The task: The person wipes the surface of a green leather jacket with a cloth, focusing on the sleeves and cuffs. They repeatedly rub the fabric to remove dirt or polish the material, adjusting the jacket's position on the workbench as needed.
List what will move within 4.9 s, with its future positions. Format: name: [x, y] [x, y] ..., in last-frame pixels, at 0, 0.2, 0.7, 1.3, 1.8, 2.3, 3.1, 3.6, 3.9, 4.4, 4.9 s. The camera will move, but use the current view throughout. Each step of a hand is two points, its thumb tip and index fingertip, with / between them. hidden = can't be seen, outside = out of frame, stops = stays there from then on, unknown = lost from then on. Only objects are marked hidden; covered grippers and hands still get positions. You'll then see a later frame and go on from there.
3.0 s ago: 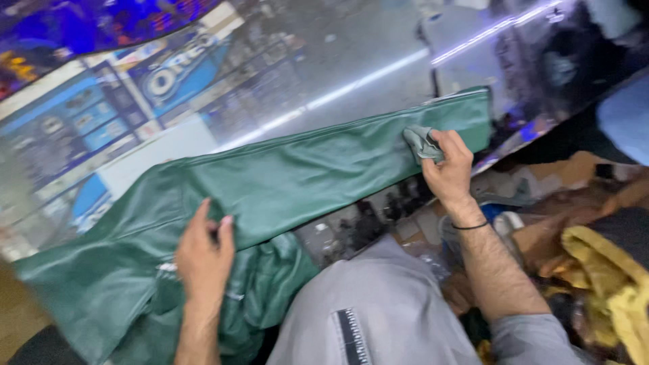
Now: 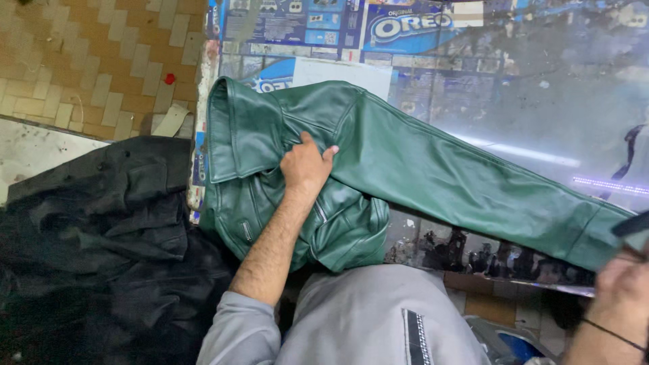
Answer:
green leather jacket: [345, 172] [338, 170] [323, 169] [315, 151] [320, 149] [320, 147] [321, 148] [321, 148] [329, 155] [338, 162] [333, 162]
small grey-green wiping cloth: [634, 229] [560, 217] [523, 226] [497, 190] [420, 155] [386, 143] [402, 126] [434, 155] [414, 158] [423, 145] [364, 135]
left hand: [332, 147]/[301, 140] [331, 148]/[304, 135] [327, 135]/[307, 120] [305, 125]/[312, 117] [308, 127]/[310, 107] [307, 130]/[304, 105] [309, 129]/[304, 105] [310, 129]/[303, 104] [317, 132]/[311, 107] [332, 128]/[309, 97] [327, 121]/[317, 99]
right hand: outside [567, 221]/[568, 217] [528, 229]/[533, 226] [498, 191]/[512, 186] [415, 153]/[426, 151] [386, 148]/[396, 137] [397, 128]/[410, 119] [432, 155]/[444, 151] [418, 163]/[426, 150] [418, 147]/[431, 141] [366, 148]/[366, 128]

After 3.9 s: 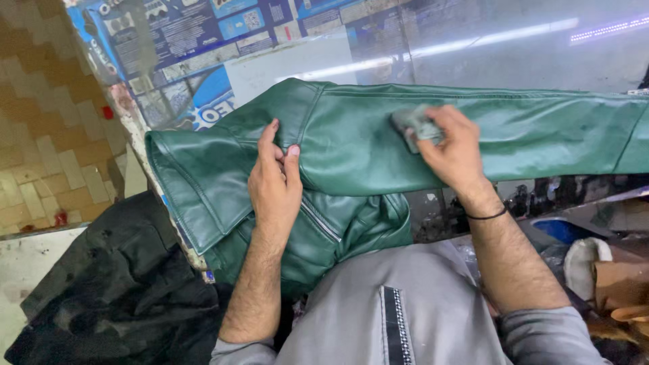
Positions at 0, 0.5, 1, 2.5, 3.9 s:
green leather jacket: [319, 170] [333, 178] [326, 177] stops
small grey-green wiping cloth: [416, 126] [423, 111] [351, 132] [385, 103] [353, 141]
left hand: [294, 150]/[272, 122] [309, 140]/[266, 116] [300, 131]/[275, 109] [301, 136]/[271, 115] [304, 150]/[279, 133]
right hand: [422, 130]/[426, 112] [418, 115]/[431, 101] [358, 144]/[350, 123] [387, 108]/[390, 91] [360, 149]/[354, 126]

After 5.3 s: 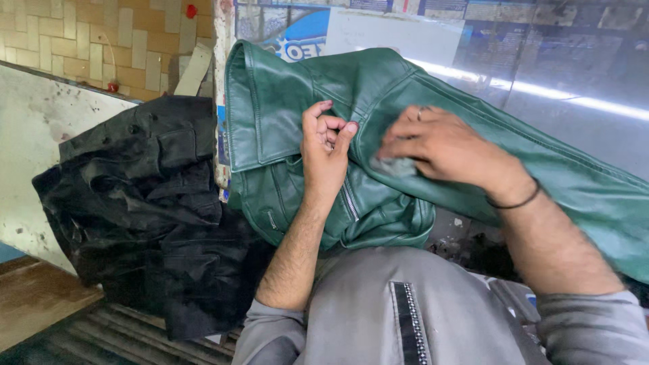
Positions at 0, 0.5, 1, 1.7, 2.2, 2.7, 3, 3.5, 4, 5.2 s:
green leather jacket: [365, 157] [375, 152] [362, 145] [353, 132] [350, 140] [351, 147] [351, 146] [359, 140] [358, 137] [348, 130]
small grey-green wiping cloth: [393, 164] [477, 161] [429, 122] [418, 128] [401, 83] [378, 106] [470, 125] [459, 166] [455, 141] [424, 156]
left hand: [353, 127]/[331, 104] [358, 131]/[332, 106] [346, 130]/[321, 107] [338, 134]/[313, 108] [338, 138]/[313, 112] [339, 140]/[318, 113] [336, 141]/[315, 114] [351, 146]/[317, 110] [353, 146]/[321, 109] [346, 146]/[322, 120]
right hand: [416, 164]/[382, 158] [498, 176]/[479, 147] [430, 138]/[430, 113] [445, 131]/[420, 114] [416, 99]/[394, 79] [400, 112]/[376, 97] [493, 136]/[477, 113] [480, 178]/[477, 153] [468, 159]/[453, 133] [456, 161]/[438, 141]

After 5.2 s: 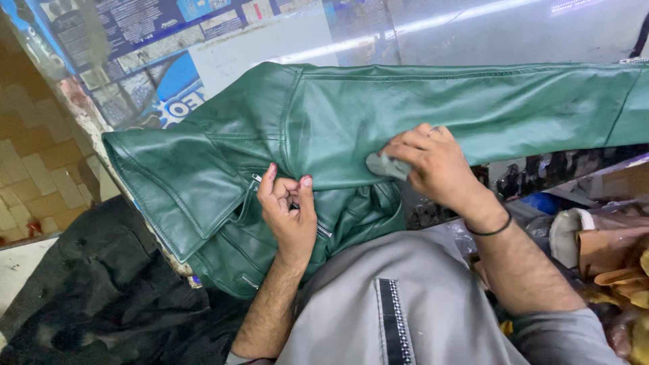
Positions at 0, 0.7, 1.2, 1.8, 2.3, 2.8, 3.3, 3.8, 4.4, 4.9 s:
green leather jacket: [304, 164] [308, 163] [307, 164] [306, 170] [307, 168] [322, 172] [352, 169] [419, 183] [419, 155] [363, 159]
small grey-green wiping cloth: [386, 165] [445, 144] [392, 160] [451, 126] [465, 151] [637, 114] outside outside outside outside
left hand: [308, 181]/[275, 164] [308, 182]/[275, 166] [304, 183]/[271, 167] [308, 183]/[275, 162] [310, 182]/[279, 161] [307, 179]/[292, 171] [316, 152]/[295, 148] [310, 144]/[311, 148] [391, 113]/[373, 98] [390, 146]/[375, 136]
right hand: [418, 160]/[395, 147] [466, 152]/[442, 138] [421, 167]/[400, 149] [470, 140]/[457, 114] [489, 160]/[476, 139] [632, 117]/outside outside outside outside outside

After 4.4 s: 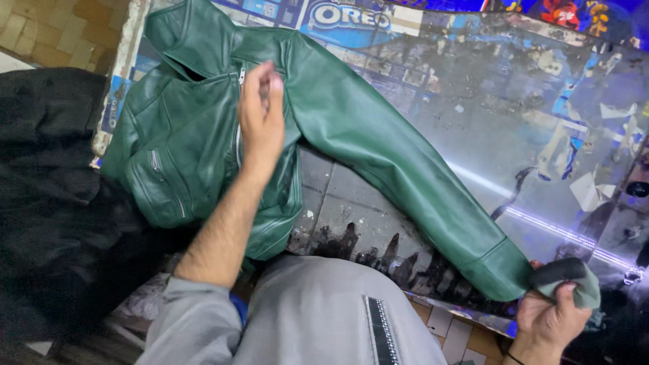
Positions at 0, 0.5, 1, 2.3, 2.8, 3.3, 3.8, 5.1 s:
green leather jacket: [284, 137] [256, 136] [257, 137] [285, 143] [296, 162] [295, 152] [291, 155] [282, 131]
small grey-green wiping cloth: [566, 281] [523, 251] [529, 265] [487, 307] [537, 268] [499, 317] [526, 242] outside
left hand: [277, 93]/[273, 80] [277, 132]/[278, 131] [295, 148]/[282, 146] [388, 236]/[417, 216] [410, 229]/[426, 216] [404, 260]/[433, 241] [351, 156]/[375, 123] [323, 167]/[326, 131]
right hand: [567, 282]/[571, 276] [528, 248]/[528, 239] [530, 265]/[545, 261] [498, 314]/[504, 301] [535, 273]/[550, 276] [501, 324]/[519, 327] [527, 249]/[542, 242] outside

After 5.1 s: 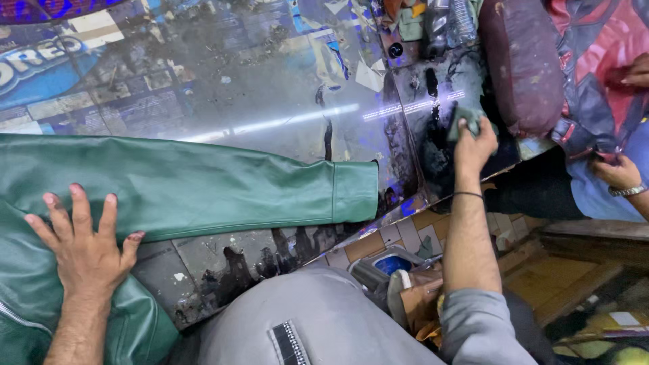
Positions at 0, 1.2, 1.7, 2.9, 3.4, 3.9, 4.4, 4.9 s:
small grey-green wiping cloth: [464, 123] [449, 138] [436, 149] [307, 197] [287, 184] [280, 159] [299, 175] [238, 169]
left hand: [142, 233]/[113, 199] [158, 220]/[135, 187] [163, 212]/[148, 183] stops
right hand: [462, 121]/[472, 116] [458, 141]/[456, 133] [434, 146]/[439, 139] [314, 190]/[322, 183] [289, 183]/[295, 176] [274, 166]/[280, 158] [289, 183]/[297, 176] [243, 172]/[244, 160]

